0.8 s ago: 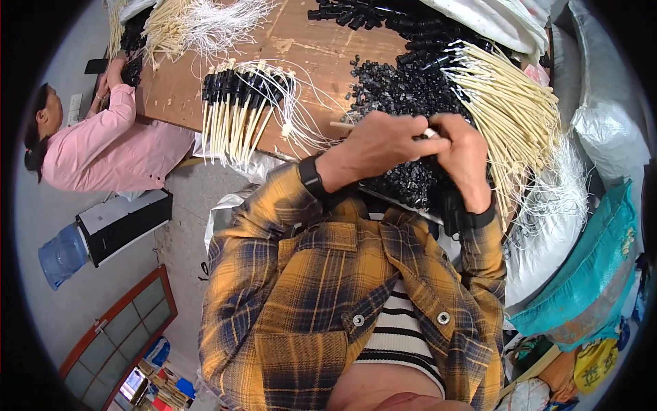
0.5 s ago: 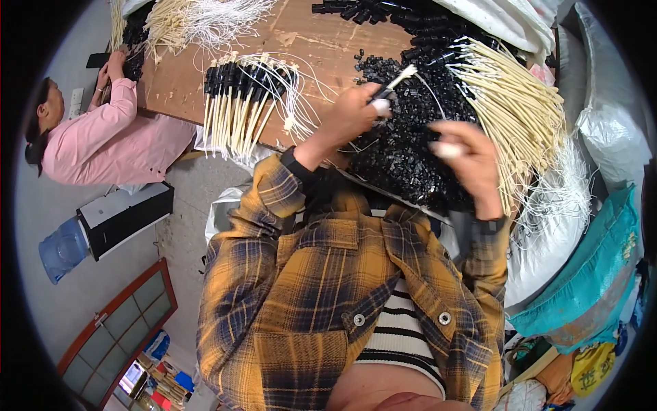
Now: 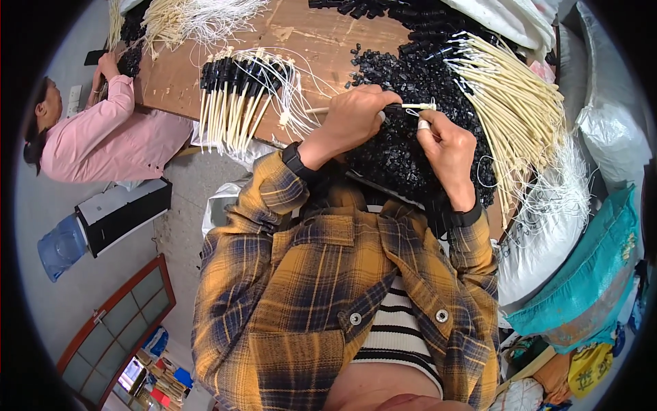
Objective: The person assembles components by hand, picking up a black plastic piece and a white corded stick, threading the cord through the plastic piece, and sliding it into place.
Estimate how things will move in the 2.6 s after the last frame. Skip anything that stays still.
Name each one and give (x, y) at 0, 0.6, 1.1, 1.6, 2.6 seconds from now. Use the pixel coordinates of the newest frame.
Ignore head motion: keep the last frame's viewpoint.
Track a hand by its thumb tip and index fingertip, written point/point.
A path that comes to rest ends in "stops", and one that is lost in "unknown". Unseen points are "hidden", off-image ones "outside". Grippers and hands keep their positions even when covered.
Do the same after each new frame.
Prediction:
cream stick with white cord: (378, 107) (395, 108) (384, 114) (395, 118) (394, 137)
black plastic sleeve: (391, 106) (403, 109) (397, 116) (399, 120) hidden
left hand: (378, 111)/(397, 101) (401, 120)/(413, 105) (386, 121)/(404, 107) (395, 121)/(406, 111) (389, 137)/(394, 131)
right hand: (422, 123)/(421, 114) (418, 127)/(416, 120) (420, 127)/(418, 119) (412, 129)/(412, 119) (408, 134)/(405, 130)

